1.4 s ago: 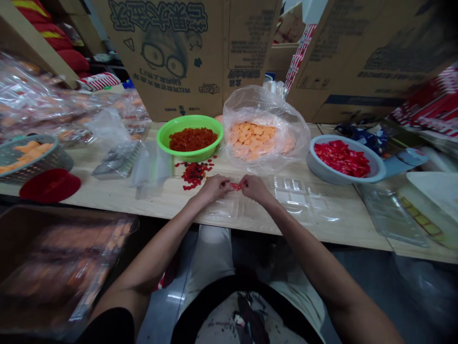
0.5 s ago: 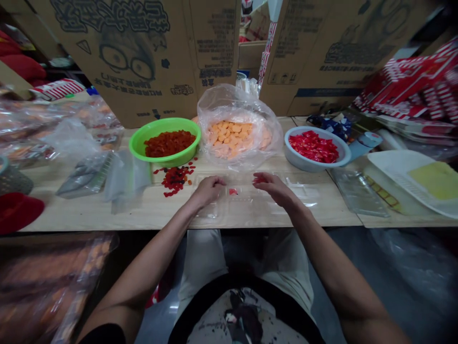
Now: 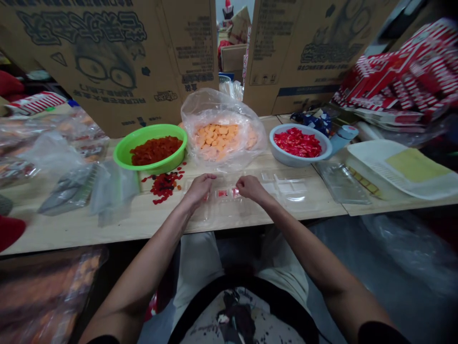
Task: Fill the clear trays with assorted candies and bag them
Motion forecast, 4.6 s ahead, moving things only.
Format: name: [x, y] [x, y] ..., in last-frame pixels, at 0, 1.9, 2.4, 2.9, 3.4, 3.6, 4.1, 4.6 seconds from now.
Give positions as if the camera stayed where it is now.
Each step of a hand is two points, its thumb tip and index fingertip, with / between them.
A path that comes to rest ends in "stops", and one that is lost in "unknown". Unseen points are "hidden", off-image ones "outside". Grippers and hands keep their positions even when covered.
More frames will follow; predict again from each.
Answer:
handful of red candy packets: hidden hidden hidden [308, 136] [256, 179] [259, 181] [256, 181] [265, 176]
right hand: [242, 186]/[238, 189] [294, 152]/[295, 143] unknown

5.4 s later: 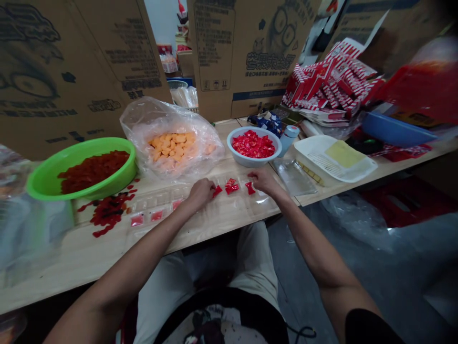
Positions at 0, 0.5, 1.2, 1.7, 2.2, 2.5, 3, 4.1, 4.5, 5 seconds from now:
handful of red candy packets: [232, 186] [232, 184] [268, 181] [255, 190] stops
handful of orange candies: hidden hidden hidden hidden hidden hidden [163, 154] [149, 202] [142, 200] [118, 246]
handful of orange candies: hidden hidden hidden hidden hidden hidden [190, 146] [173, 198] [167, 202] [157, 214]
left hand: [213, 189]/[215, 190] [231, 184]/[228, 180] [265, 183]/[266, 182] [217, 194]/[217, 194] [226, 208]/[227, 197] [168, 157]/[173, 153] [166, 150]/[166, 144] [146, 191]/[145, 193] [142, 197]/[140, 198] [113, 247]/[115, 241]
right hand: [255, 180]/[248, 177] [255, 192]/[248, 185] [285, 187]/[276, 179] [259, 195]/[257, 184] [227, 207]/[225, 195] [207, 172]/[199, 168] [187, 150]/[185, 141] [171, 204]/[173, 204] [167, 203]/[162, 196] [156, 207]/[153, 200]

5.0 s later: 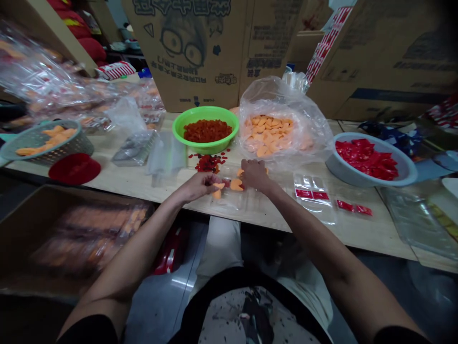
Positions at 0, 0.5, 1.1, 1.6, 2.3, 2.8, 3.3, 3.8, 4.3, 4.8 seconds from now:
handful of orange candies: [238, 181] [241, 183] [261, 179] [259, 183] [267, 203] [263, 202] stops
pair of orange candies: hidden hidden hidden hidden [261, 175] [266, 167] [312, 209] [315, 209] [299, 207] [299, 207]
left hand: [220, 189]/[219, 185] [219, 193]/[226, 190] [226, 170]/[227, 167] [258, 202]/[264, 204] [254, 198]/[264, 197] [252, 174]/[253, 174] [311, 201]/[326, 204] [313, 212]/[310, 214] [265, 147]/[266, 145] [260, 140]/[258, 135]
right hand: [244, 174]/[242, 167] [243, 185]/[245, 183] [234, 204]/[222, 198] [265, 187]/[267, 181] [281, 204]/[271, 197] [276, 171]/[277, 167] [331, 207]/[331, 207] [330, 221]/[324, 215] [321, 175]/[313, 175] [269, 147]/[274, 142]

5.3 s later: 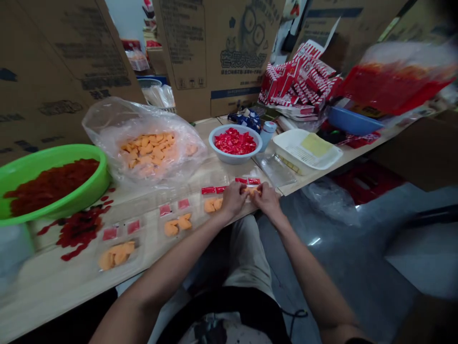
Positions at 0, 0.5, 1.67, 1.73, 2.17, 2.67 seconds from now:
pair of orange candies: [250, 192] [253, 196] [242, 204] stops
left hand: [247, 193]/[246, 190] [249, 207]/[247, 208] [78, 236]/[94, 227] [80, 235]/[92, 229] [52, 238]/[67, 229] [66, 258]/[80, 255]
right hand: [257, 192]/[259, 189] [262, 198]/[258, 196] [214, 197]/[211, 184] [196, 204]/[192, 194] [103, 229]/[94, 228] [87, 222]/[89, 221]

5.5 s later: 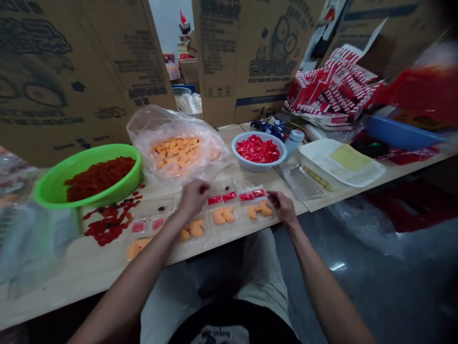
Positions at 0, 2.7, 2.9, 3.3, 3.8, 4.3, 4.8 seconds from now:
handful of red-orange gummies: hidden hidden [89, 185] [113, 237] [114, 241] [126, 240] [109, 250]
right hand: [278, 193]/[268, 193] [215, 194]/[207, 192] [182, 212]/[170, 211] [166, 219]/[156, 215] [153, 235]/[138, 232] [134, 242]/[138, 228] [137, 242]/[129, 237]

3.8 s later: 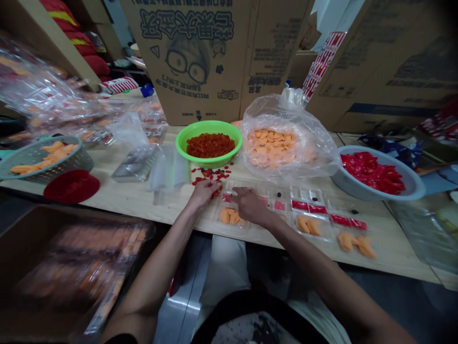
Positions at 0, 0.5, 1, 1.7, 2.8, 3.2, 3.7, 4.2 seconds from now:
handful of red-orange gummies: [216, 193] [221, 196] [212, 197] [213, 196] [229, 185] [228, 187] stops
left hand: [222, 184]/[219, 188] [221, 199]/[223, 201] [215, 193]/[213, 195] [220, 188]/[218, 190] [232, 176]/[234, 178] [227, 192]/[224, 195] [222, 195]/[224, 196] [223, 194]/[225, 194]
right hand: [243, 203]/[230, 194] [226, 200]/[229, 191] [229, 202]/[222, 195] [233, 205]/[227, 193] [248, 199]/[241, 191] [242, 191]/[235, 184] [230, 191]/[230, 183] [232, 189]/[231, 180]

